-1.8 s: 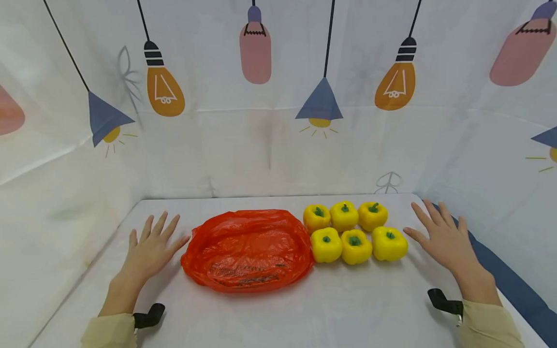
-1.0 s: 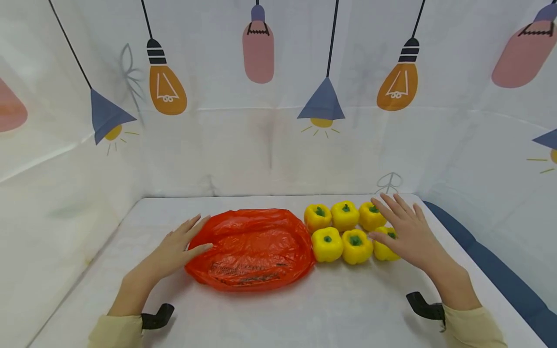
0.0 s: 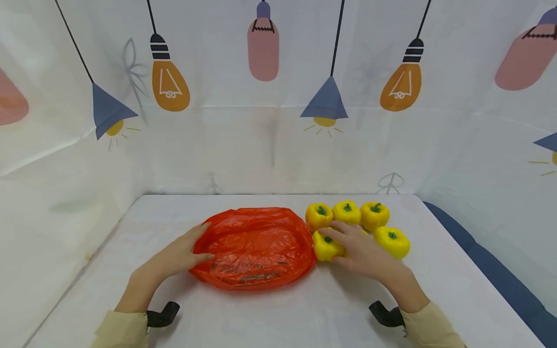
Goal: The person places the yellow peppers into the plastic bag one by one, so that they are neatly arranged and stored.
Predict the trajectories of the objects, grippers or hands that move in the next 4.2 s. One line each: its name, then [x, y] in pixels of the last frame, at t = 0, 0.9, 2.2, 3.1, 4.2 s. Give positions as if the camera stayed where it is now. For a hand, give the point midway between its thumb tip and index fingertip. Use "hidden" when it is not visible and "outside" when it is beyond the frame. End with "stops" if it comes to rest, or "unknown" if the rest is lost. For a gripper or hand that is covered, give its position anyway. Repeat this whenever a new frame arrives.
yellow bell pepper: [327, 245] [293, 227] [243, 232] stops
right hand: [328, 248] [294, 230] [240, 231] [265, 227] [348, 243]

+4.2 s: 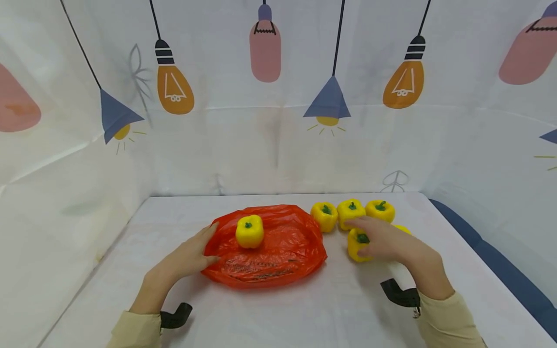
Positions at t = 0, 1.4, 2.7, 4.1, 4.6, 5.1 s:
yellow bell pepper: [361, 246] [324, 232] [273, 232] stops
yellow bell pepper: [400, 234] [400, 234] [400, 234] [400, 234] [394, 243] [393, 243]
right hand: [353, 241] [324, 232] [270, 232] [336, 232] [381, 234] [394, 243]

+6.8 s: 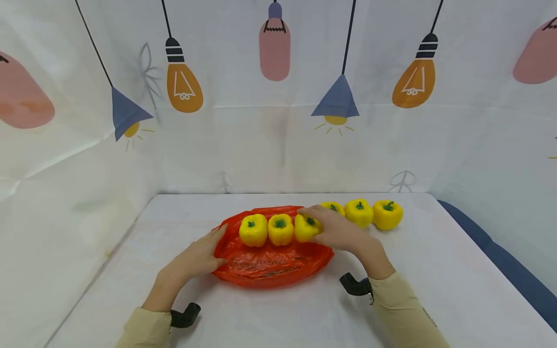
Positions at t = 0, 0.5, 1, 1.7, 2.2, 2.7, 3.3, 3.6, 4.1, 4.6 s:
yellow bell pepper: [332, 211] [332, 211] [332, 211] [332, 211] [328, 215] [331, 206] [297, 228] [263, 252] [250, 259] [247, 257]
right hand: [305, 227] [304, 228] [303, 228] [328, 214] [327, 219] [329, 208] [293, 229] [259, 253] [245, 262] [242, 266]

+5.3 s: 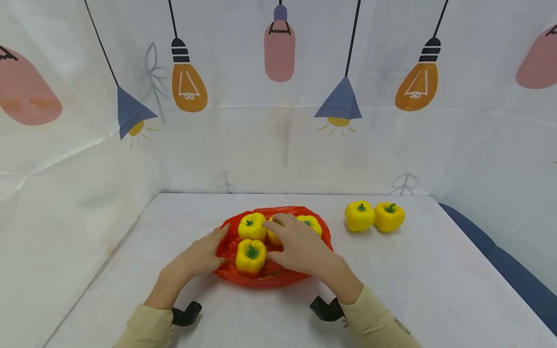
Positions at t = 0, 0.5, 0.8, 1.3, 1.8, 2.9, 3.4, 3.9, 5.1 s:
yellow bell pepper: [359, 217] [359, 217] [359, 217] [358, 217] [358, 217] [308, 228] [284, 247] [280, 252] [282, 251]
right hand: [265, 243] [310, 215] [342, 208] [359, 215] [359, 214] [305, 226] [281, 249] [278, 253] [316, 222]

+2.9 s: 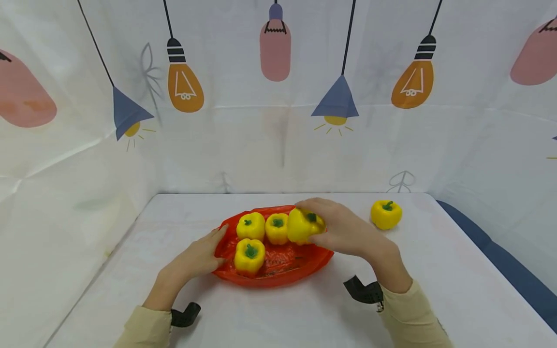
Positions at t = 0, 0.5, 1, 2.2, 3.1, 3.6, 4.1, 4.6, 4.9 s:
yellow bell pepper: [305, 226] [282, 246] [279, 251] stops
yellow bell pepper: [386, 215] [386, 215] [386, 215] [386, 215] [386, 215] [385, 214] [381, 216] [351, 214] [331, 223]
right hand: [303, 224] [280, 248] [276, 252] [314, 220] [383, 198] [383, 209] [378, 213] [348, 215] [328, 228]

